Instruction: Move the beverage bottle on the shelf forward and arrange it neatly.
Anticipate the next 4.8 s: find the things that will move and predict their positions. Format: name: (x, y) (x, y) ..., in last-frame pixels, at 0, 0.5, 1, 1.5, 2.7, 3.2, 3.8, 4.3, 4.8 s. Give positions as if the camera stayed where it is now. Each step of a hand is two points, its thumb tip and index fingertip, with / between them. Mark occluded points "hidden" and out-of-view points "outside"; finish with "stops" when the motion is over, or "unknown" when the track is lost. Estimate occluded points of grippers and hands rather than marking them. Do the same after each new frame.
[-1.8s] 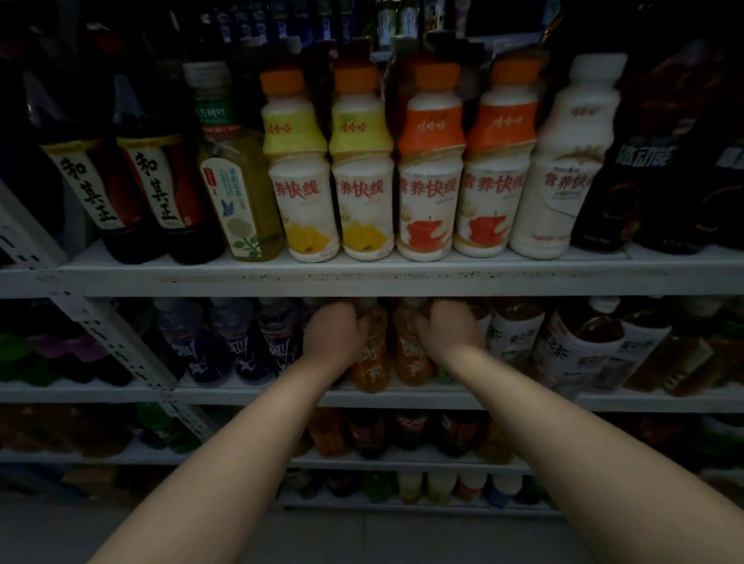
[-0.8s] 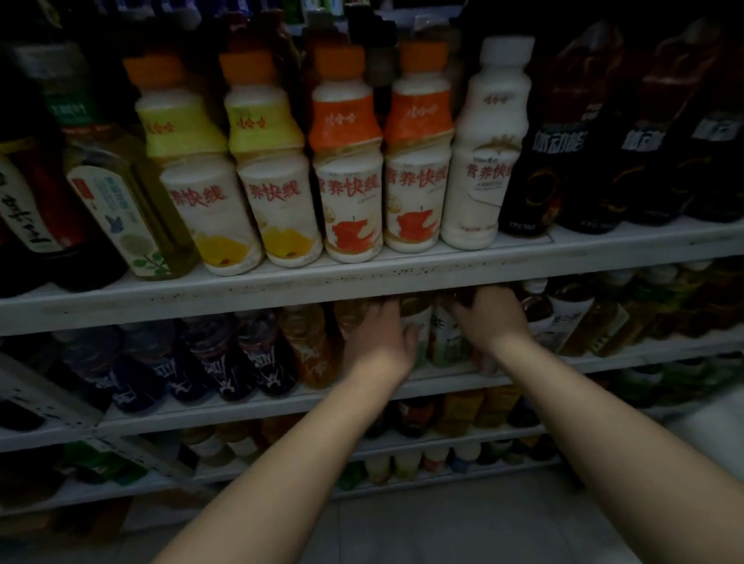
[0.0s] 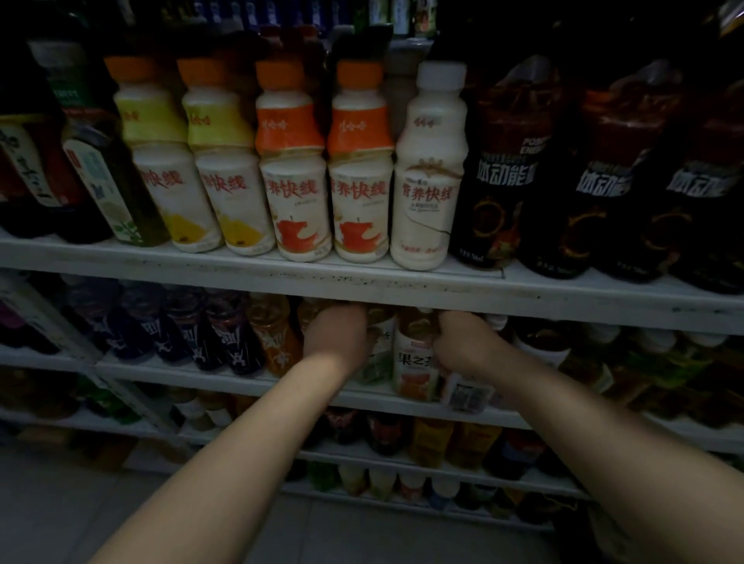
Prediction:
grapefruit tea bottle: (378, 347) (376, 347) (370, 347) (366, 347) (357, 344) stops
peach tea bottle: (468, 386) (468, 386) (468, 386) (468, 386) (468, 359) (478, 359) (475, 330) (474, 358) (477, 358)
peach tea bottle: (542, 345) (542, 345) (542, 345) (542, 345) (542, 345) (521, 369) (524, 366) stops
left hand: (378, 323)/(362, 317) (384, 336)/(373, 294) (367, 342)/(362, 316) (367, 334)/(364, 294) (426, 337)/(421, 319) (446, 368)/(446, 333) (513, 346)/(518, 317) (479, 353)/(478, 314) (493, 361)/(493, 316)
right hand: (433, 339)/(426, 332) (419, 340)/(422, 312) (422, 334)/(417, 303) (418, 329)/(417, 328) (470, 339)/(475, 321) (514, 342)/(513, 315) (526, 329)/(545, 338) (529, 335)/(527, 327) (540, 349)/(532, 308)

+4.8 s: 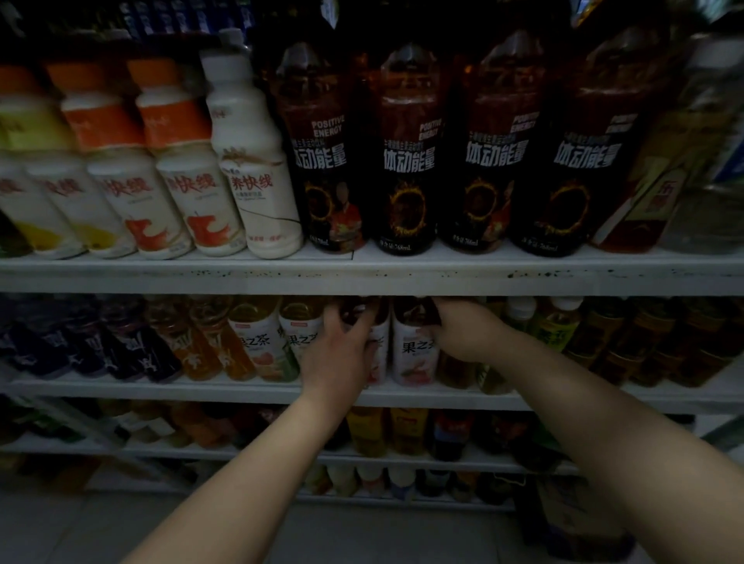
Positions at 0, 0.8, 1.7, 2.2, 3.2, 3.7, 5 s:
tea bottle with white floral label: (458, 370) (472, 354) (470, 349) (463, 349) (445, 334) stops
tea bottle with white floral label: (514, 326) (506, 349) (505, 350) (503, 347) (506, 358) (496, 349) (479, 345)
small tea bottle with lime-green label: (555, 329) hidden hidden hidden (547, 345) (537, 345) (525, 340)
left hand: (375, 342)/(368, 299) (476, 314)/(459, 321) (461, 311)/(456, 331) (473, 314)/(461, 316) (512, 328)/(516, 297) (521, 335)/(508, 301) (621, 395)/(607, 381)
right hand: (418, 327)/(414, 288) (507, 310)/(529, 309) (512, 311)/(506, 298) (511, 310)/(500, 298) (565, 308)/(562, 302) (567, 322)/(557, 302) (711, 361)/(721, 330)

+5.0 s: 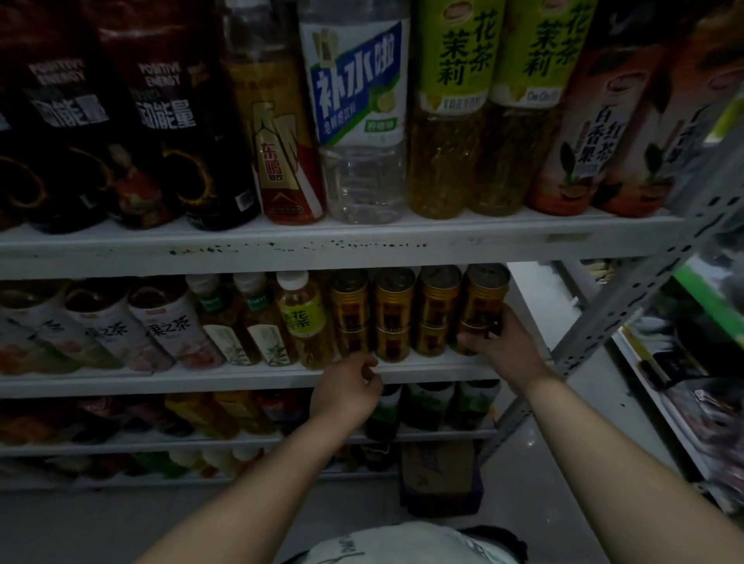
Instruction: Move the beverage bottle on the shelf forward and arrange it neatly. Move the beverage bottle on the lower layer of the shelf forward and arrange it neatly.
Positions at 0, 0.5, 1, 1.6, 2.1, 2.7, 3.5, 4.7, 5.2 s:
large green tea bottle: (385, 410) (385, 410) (385, 410) (379, 407) (378, 397) (378, 379) (379, 380) (382, 371) (385, 381)
large green tea bottle: (472, 404) (472, 404) (472, 404) (471, 395) (463, 401) (469, 424) (471, 420) (470, 411) (464, 416)
left hand: (378, 369)/(375, 355) (400, 341)/(379, 340) (393, 370)/(385, 378) (392, 408)/(369, 390) (412, 409)/(375, 384) (398, 404)/(370, 389) (382, 417)/(358, 398) (377, 415)/(359, 393) (414, 430)/(355, 401)
right hand: (454, 331)/(478, 299) (461, 324)/(504, 283) (514, 405)/(513, 400) (482, 393)/(487, 378) (459, 395)/(491, 365) (465, 409)/(494, 383) (472, 403)/(493, 375) (483, 392)/(490, 357) (467, 374)/(501, 354)

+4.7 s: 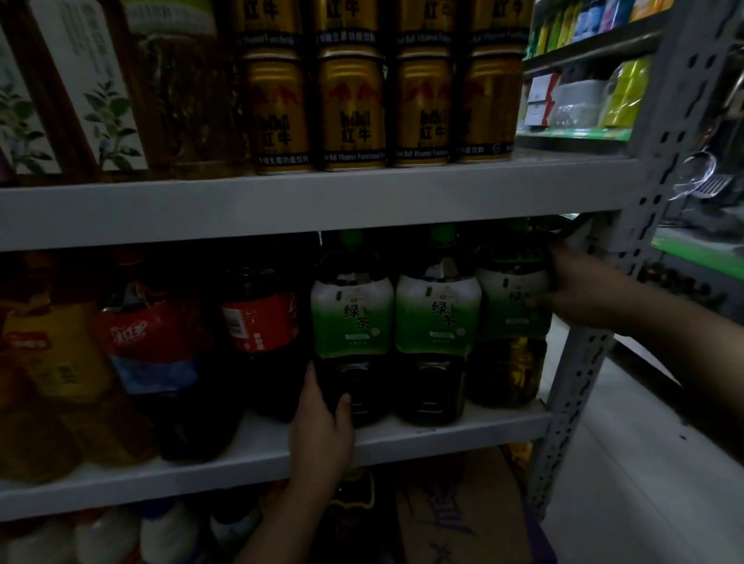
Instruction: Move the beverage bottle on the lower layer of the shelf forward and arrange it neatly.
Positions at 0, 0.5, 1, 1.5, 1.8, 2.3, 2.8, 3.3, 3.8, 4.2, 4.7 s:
large green tea bottle: (351, 328) (353, 326) (358, 325) (360, 324) (363, 317) stops
large green tea bottle: (511, 314) (504, 319) (505, 319) (499, 323) (478, 315) (478, 315) (478, 315) (478, 315) (478, 315) hidden hidden
cola bottle with white lettering: (263, 326) (263, 326) (263, 326) (263, 326) (255, 331) (250, 337) (257, 342) (262, 339) (261, 330) stops
left hand: (347, 391)/(313, 353) (416, 394)/(304, 361) (433, 388)/(322, 364) (464, 405)/(369, 368) (298, 390)/(243, 377) (301, 387)/(226, 363) (287, 404)/(231, 369) (285, 405)/(237, 366) (185, 413)/(132, 406) (221, 412)/(138, 402) (222, 415)/(170, 397)
right hand: (523, 300)/(520, 238) (493, 239)/(535, 232) (500, 244)/(510, 230) (487, 271)/(543, 245) (271, 311)/(272, 279) (188, 261)/(215, 230) (200, 251)/(257, 279) (198, 252)/(257, 249) (131, 308)/(175, 279) (79, 320)/(132, 286) (122, 326)/(137, 296)

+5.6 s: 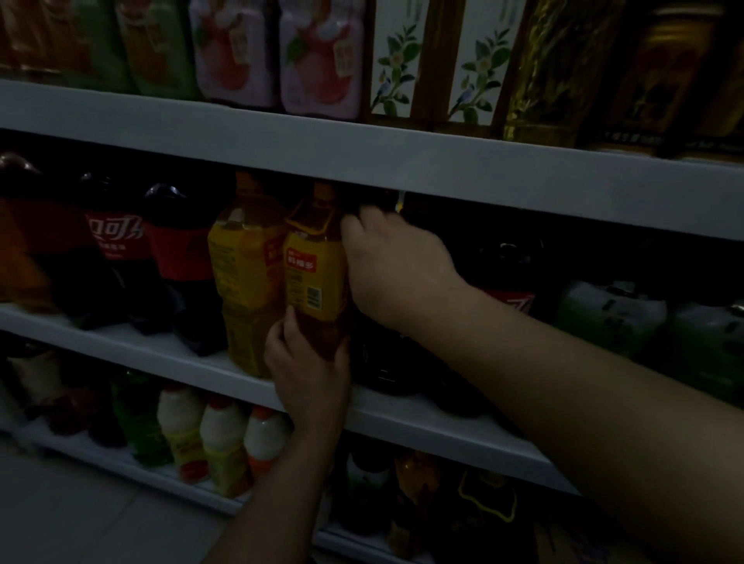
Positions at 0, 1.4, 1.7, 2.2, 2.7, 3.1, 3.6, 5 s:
large yellow-label tea bottle: (319, 283) (302, 279) (309, 280) (298, 278) (301, 278) (302, 282) (280, 277) (280, 277)
large yellow-label tea bottle: (249, 273) (249, 273) (249, 273) (249, 273) (249, 273) (249, 273) (249, 269) (218, 269)
cola bottle with black lettering: (183, 256) (183, 256) (183, 256) (183, 256) (183, 256) (183, 256) (183, 256) (154, 253)
left hand: (346, 338)/(288, 308) (332, 366)/(288, 304) (327, 368)/(293, 314) (315, 367)/(295, 317) (307, 364)/(284, 320) (302, 364)/(286, 330) (246, 328)/(211, 297) (182, 300)/(135, 236)
right hand: (342, 267)/(343, 230) (336, 214)/(336, 243) (323, 227)/(337, 222) (293, 209)/(301, 214) (308, 206)/(316, 220) (298, 199)/(312, 202) (267, 225)/(303, 210) (207, 235)/(233, 206)

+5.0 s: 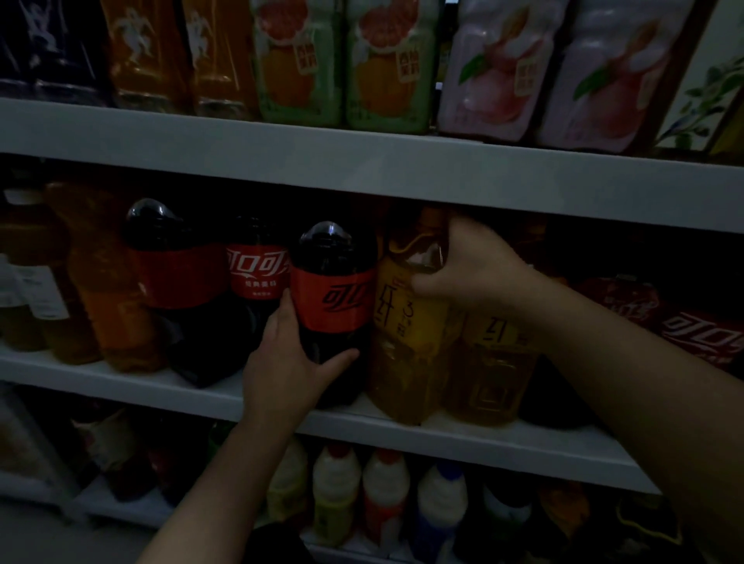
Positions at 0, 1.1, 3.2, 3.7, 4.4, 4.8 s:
large yellow-label tea bottle: (416, 316) (405, 301) stops
cola bottle with black lettering: (332, 302) (334, 303) (275, 310) stops
cola bottle with white lettering: (258, 273) (258, 273) (258, 273) (265, 287) (264, 288) (251, 286)
cola bottle with black lettering: (180, 279) (180, 279) (171, 280) (148, 276) (166, 272) (164, 274)
left hand: (358, 351)/(289, 282) (357, 373)/(296, 334) (255, 358)/(240, 331) (214, 339)/(172, 310) (217, 322)/(156, 294) (260, 379)/(228, 347)
right hand: (405, 280)/(421, 245) (389, 298)/(392, 270) (225, 240)/(239, 228) (236, 194)/(260, 206) (246, 179)/(272, 182) (204, 213)/(259, 210)

